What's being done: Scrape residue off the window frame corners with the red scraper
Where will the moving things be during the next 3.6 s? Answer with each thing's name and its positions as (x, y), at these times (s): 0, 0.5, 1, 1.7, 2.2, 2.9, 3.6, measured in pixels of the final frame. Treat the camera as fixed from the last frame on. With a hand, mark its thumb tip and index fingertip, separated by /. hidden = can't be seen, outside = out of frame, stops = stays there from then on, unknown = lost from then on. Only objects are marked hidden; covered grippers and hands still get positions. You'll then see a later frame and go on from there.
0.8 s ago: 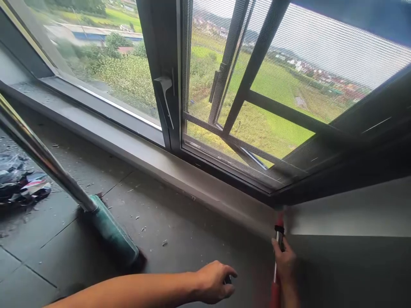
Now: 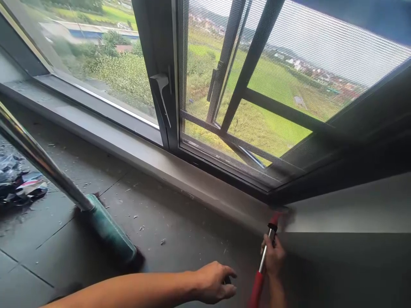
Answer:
red-handled metal scraper: (264, 260) (266, 263) (274, 264) (273, 262) (274, 262) (274, 261) (240, 248)
left hand: (235, 295)/(239, 281) outside/(243, 304) outside/(242, 299) outside/(242, 294) outside/(241, 294) outside/(240, 292) unknown
right hand: (267, 235)/(266, 240) (265, 235)/(268, 235) (270, 238)/(276, 235) (269, 237)/(273, 235) (270, 236)/(275, 234) (271, 236)/(273, 236) (249, 232)/(245, 228)

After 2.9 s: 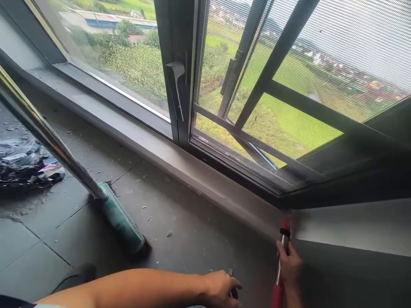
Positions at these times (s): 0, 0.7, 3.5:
red-handled metal scraper: (281, 266) (247, 249) (176, 252)
right hand: (279, 240)/(280, 240) (258, 235)/(253, 229) (185, 208)/(188, 215)

